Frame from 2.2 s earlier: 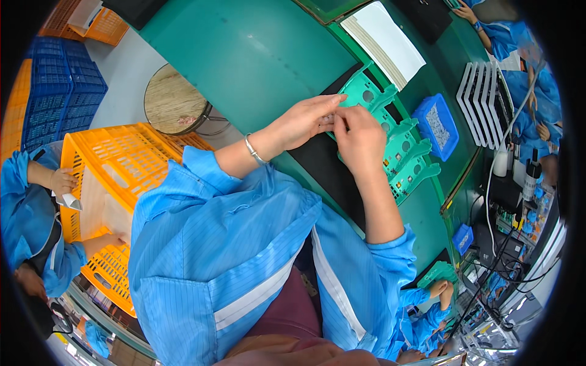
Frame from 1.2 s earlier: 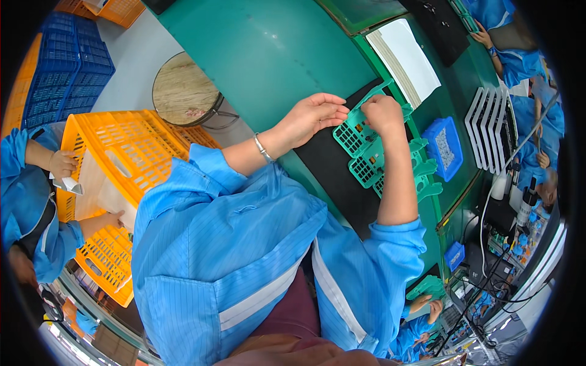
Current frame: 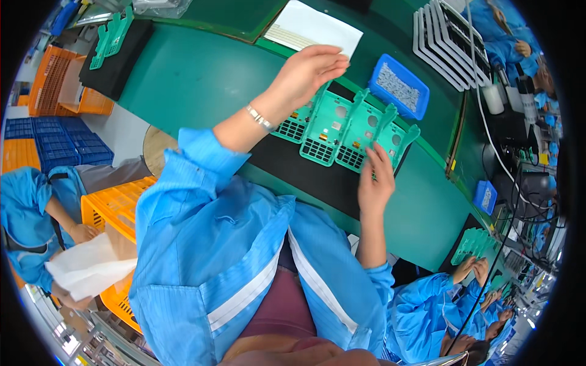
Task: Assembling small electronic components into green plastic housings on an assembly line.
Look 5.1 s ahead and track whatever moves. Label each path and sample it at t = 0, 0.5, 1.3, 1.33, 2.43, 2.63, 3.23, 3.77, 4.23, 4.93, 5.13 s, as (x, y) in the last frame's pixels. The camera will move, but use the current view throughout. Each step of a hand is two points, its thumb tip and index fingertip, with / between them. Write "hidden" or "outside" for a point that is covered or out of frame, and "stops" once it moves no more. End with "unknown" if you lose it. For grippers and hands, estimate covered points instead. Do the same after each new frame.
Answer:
black foam tray: (307, 172) (307, 172) (307, 172) (307, 172) (329, 169) (329, 191) (411, 211) (438, 210) stops
green plastic housing: (296, 119) (296, 119) (296, 119) (296, 119) (297, 109) (298, 134) (440, 153) (470, 166) stops
green plastic housing: (327, 126) (327, 126) (327, 126) (327, 126) (325, 127) (328, 151) (438, 191) (457, 187) stops
green plastic housing: (361, 135) (361, 135) (361, 135) (361, 135) (360, 139) (364, 161) (451, 227) (460, 230) (460, 230) hidden hidden
green plastic housing: (391, 146) (391, 146) (391, 146) (391, 146) (385, 154) (391, 172) (443, 241) (440, 237) (440, 237) hidden hidden
left hand: (331, 56)/(338, 52) (402, 73)/(405, 56) (327, 154)/(331, 129) (330, 156)/(336, 131) (263, 131)/(252, 112) (265, 143)/(262, 134) (389, 154)/(397, 137) (451, 211)/(462, 202) outside unknown
right hand: (369, 162)/(368, 150) (389, 196)/(391, 188) (387, 197)/(387, 190) (387, 197)/(387, 190) (397, 176)/(402, 165) (403, 180)/(401, 172) (431, 239)/(434, 228) (424, 244)/(422, 240) (382, 192)/(382, 185) (336, 156)/(335, 142) (337, 156)/(336, 143)

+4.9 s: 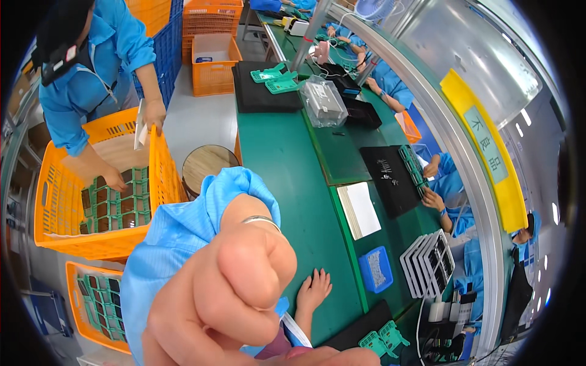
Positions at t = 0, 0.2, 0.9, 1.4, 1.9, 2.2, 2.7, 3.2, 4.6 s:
left hand: outside outside (86, 289)/(74, 279) (127, 249)/(82, 191) (293, 259)/(306, 247) unknown
right hand: (309, 279)/(315, 271) (310, 279)/(316, 272) (312, 282)/(317, 276) (312, 282)/(317, 277) (311, 281)/(317, 275) (310, 282)/(317, 276) (284, 259)/(290, 247) (283, 250)/(286, 242) (280, 253)/(286, 244)

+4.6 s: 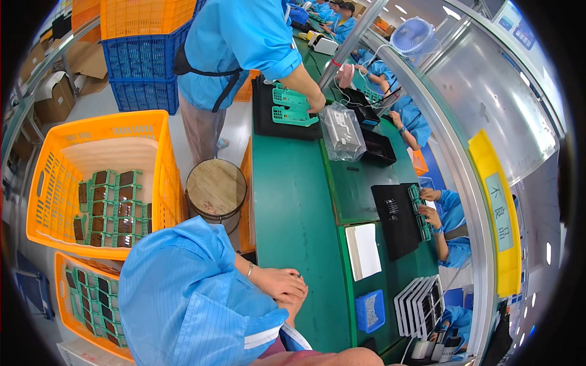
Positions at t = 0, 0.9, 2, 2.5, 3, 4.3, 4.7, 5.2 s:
left hand: (292, 302)/(302, 298) (284, 300)/(297, 295) (287, 303)/(301, 295) (289, 304)/(301, 297) (290, 221)/(296, 214) (282, 202)/(288, 196) (287, 204)/(293, 199) (380, 309)/(408, 305)

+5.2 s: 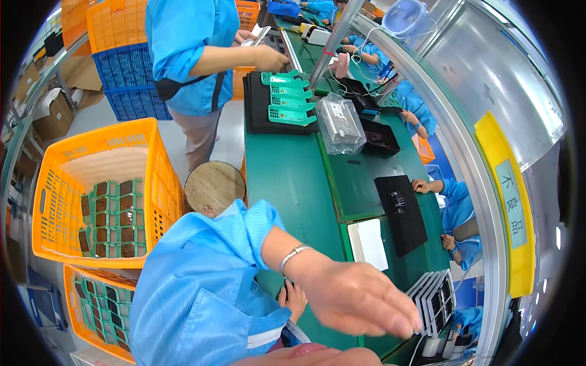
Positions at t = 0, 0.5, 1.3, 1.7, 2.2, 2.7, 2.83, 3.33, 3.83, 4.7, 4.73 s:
handful of small grey parts: hidden hidden hidden hidden (381, 302) (385, 307) (387, 313) (385, 316) (315, 297) (307, 291) (308, 291)
left hand: (369, 329)/(398, 330) (337, 365)/outside (291, 257)/(299, 251) (291, 257)/(298, 252) (292, 257)/(299, 251) (298, 256)/(307, 254) (314, 265)/(323, 263) (336, 286)/(340, 286) (326, 288)/(329, 299) (317, 290)/(323, 293) (318, 290)/(323, 292)
right hand: (283, 290)/(287, 281) (283, 291)/(285, 285) (286, 291)/(289, 283) (369, 308)/(373, 302) (374, 303)/(382, 302) (382, 306)/(384, 304) (386, 310)/(387, 308) (385, 312)/(387, 310) (316, 303)/(318, 298) (315, 312)/(317, 307) (315, 312)/(318, 307)

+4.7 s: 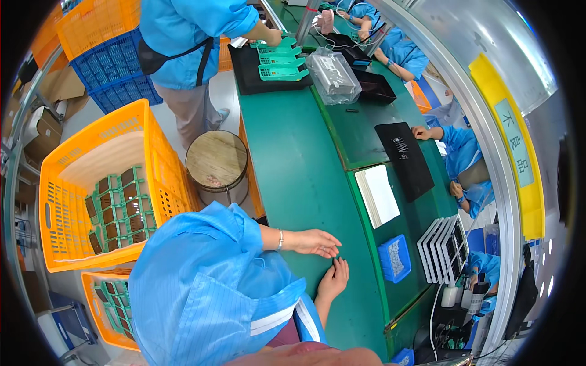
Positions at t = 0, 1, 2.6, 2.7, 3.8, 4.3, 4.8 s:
handful of small grey parts: (324, 245) (319, 224) (313, 243) stops
left hand: (334, 243)/(339, 245) (326, 215)/(329, 222) (325, 238)/(330, 241) (325, 238)/(331, 241) (326, 238)/(329, 244) (323, 240)/(330, 241) (321, 240)/(327, 242)
right hand: (334, 267)/(335, 261) (331, 265)/(330, 260) (325, 275)/(326, 275) (325, 275)/(326, 275) (331, 257)/(333, 254) stops

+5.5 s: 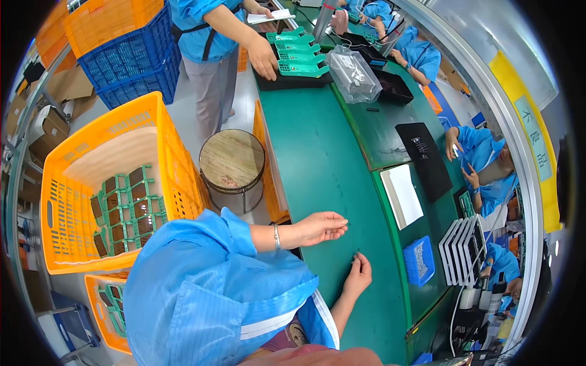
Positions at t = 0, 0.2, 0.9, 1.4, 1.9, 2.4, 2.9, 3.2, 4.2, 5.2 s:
black foam tray: (288, 71) (288, 71) (288, 71) (288, 71) (313, 188) (338, 284) stops
green plastic housing: (288, 37) (288, 37) (288, 37) (288, 37) (325, 143) (359, 237) stops
green plastic housing: (296, 47) (296, 47) (296, 47) (296, 47) (337, 167) (372, 260) stops
green plastic housing: (299, 57) (299, 57) (299, 57) (299, 57) (349, 192) (378, 285) stops
green plastic housing: (301, 69) (301, 69) (301, 69) (301, 69) (352, 222) (377, 310) stops
handful of small grey parts: (331, 230) (331, 224) (333, 231) (333, 247) (332, 252) (345, 264) (344, 275) (344, 275) (347, 286) (344, 276)
left hand: (344, 220)/(344, 223) (344, 215)/(345, 217) (344, 224)/(347, 225) (346, 247)/(348, 248) (342, 249)/(346, 250) (358, 259)/(360, 262) (356, 270)/(358, 272) (357, 273)/(359, 274) (359, 281)/(364, 286) (357, 271)/(360, 276)
right hand: (358, 260)/(358, 255) (358, 260)/(358, 255) (349, 239)/(349, 233) (365, 198)/(354, 185) (364, 241)/(364, 234) (388, 315)/(391, 312) (357, 300)/(359, 296) (355, 300)/(357, 295) (378, 308)/(375, 309) (376, 309)/(376, 305)

